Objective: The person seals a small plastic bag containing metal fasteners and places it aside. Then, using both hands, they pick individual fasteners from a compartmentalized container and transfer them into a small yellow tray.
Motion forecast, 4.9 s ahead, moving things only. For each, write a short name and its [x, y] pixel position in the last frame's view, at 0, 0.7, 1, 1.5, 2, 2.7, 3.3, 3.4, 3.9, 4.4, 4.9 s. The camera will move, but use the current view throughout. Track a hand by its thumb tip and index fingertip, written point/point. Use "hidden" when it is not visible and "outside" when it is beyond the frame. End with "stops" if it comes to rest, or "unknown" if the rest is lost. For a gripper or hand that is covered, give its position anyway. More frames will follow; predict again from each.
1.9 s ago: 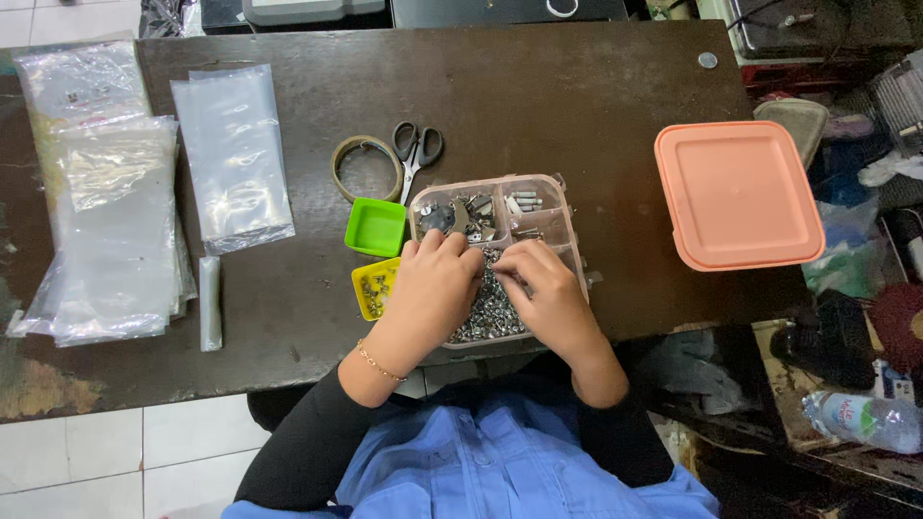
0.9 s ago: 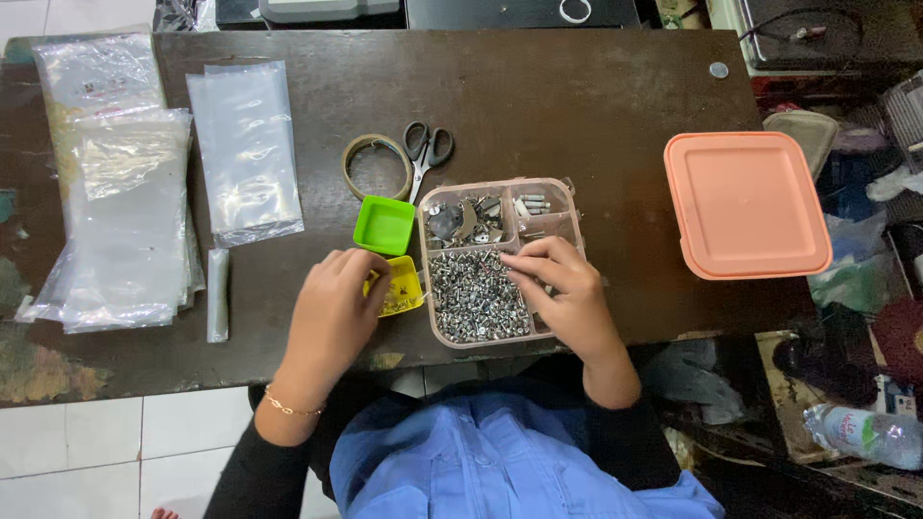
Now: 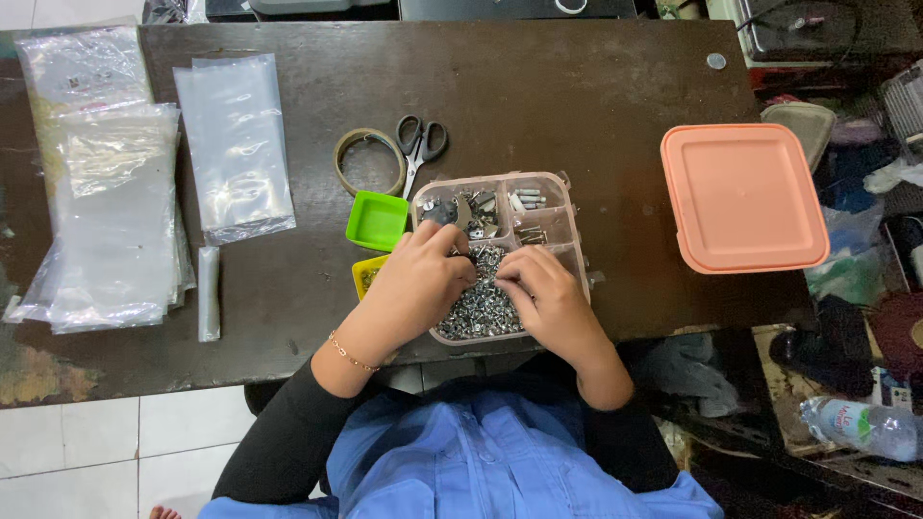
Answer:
small metal fastener: hidden hidden hidden [515, 256] [525, 262] [379, 266] hidden hidden hidden hidden hidden
left hand: [464, 283]/[462, 285] [480, 275]/[488, 263] [484, 276]/[494, 272] [511, 265]/[498, 257] [520, 262]/[524, 251] [375, 286]/[375, 268] [420, 287]/[417, 277] [431, 293]/[429, 285] [435, 307]/[437, 295] [430, 307]/[425, 299] [439, 293]/[436, 287]
right hand: [497, 282]/[499, 282] [528, 259]/[526, 257] [530, 259]/[525, 256] [524, 264]/[522, 259] [525, 264]/[531, 263] [490, 270]/[483, 272] [467, 293]/[468, 291] [480, 282]/[477, 280] [467, 288]/[465, 291] [464, 291]/[474, 293] [466, 293]/[473, 288]

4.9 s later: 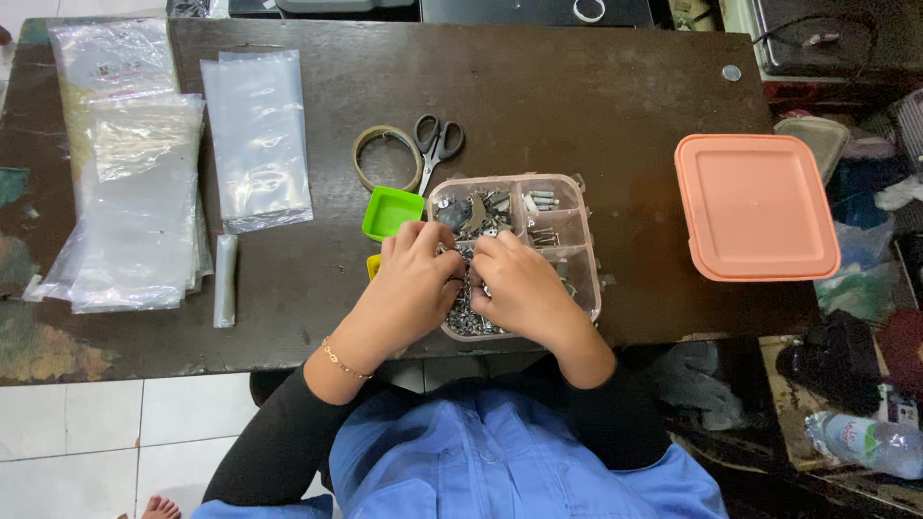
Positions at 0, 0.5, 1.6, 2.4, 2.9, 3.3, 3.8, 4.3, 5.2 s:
small metal fastener: hidden hidden hidden [464, 259] [381, 266] hidden hidden hidden hidden
left hand: [453, 289]/[451, 283] [455, 283]/[453, 277] [463, 281]/[460, 273] [461, 266]/[455, 264] [377, 274]/[373, 271] [457, 290]/[461, 281] [469, 307]/[466, 300] [452, 300]/[452, 294] [469, 304]/[467, 297]
right hand: [480, 291]/[487, 286] [480, 292]/[488, 286] [506, 276]/[508, 279] [488, 279]/[485, 280] [451, 258]/[444, 262] [487, 295]/[485, 288] [512, 298]/[508, 296] [489, 310]/[488, 304] [512, 286]/[512, 285]

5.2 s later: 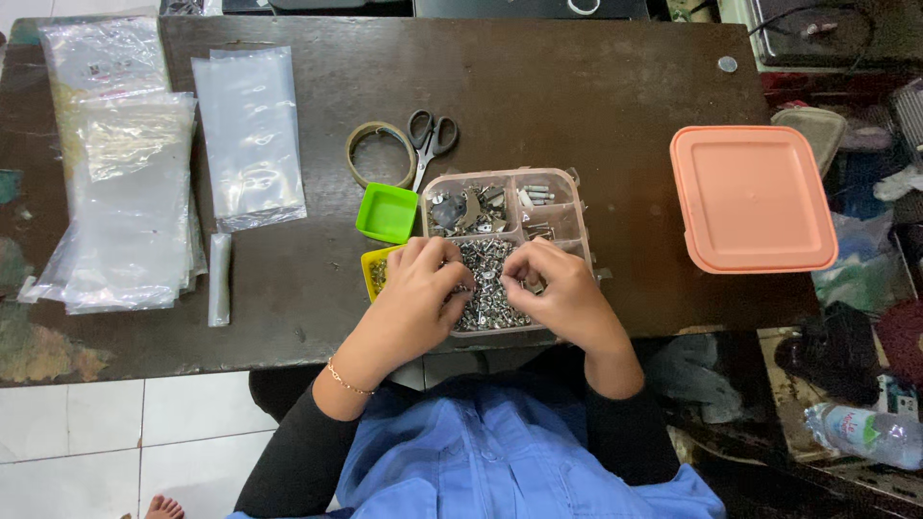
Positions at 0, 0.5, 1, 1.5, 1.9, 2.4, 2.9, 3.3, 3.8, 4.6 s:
small metal fastener: [503, 275] [456, 274] [403, 269] hidden hidden hidden hidden hidden hidden hidden
left hand: [465, 300]/[463, 293] [373, 286]/[372, 285] [365, 293]/[366, 293] [453, 320]/[455, 307] [448, 319]/[449, 313] [459, 331]/[451, 324] [457, 327]/[455, 319] [451, 312]/[447, 307] [453, 316]/[448, 309] [448, 303]/[448, 301]
right hand: [507, 281]/[507, 280] [461, 277]/[457, 277] [413, 273]/[403, 278] [487, 314]/[483, 317] [485, 314]/[487, 317] [493, 318]/[497, 315] [488, 314]/[494, 308] [483, 315]/[490, 313] [498, 300]/[501, 303] [494, 317]/[500, 315]

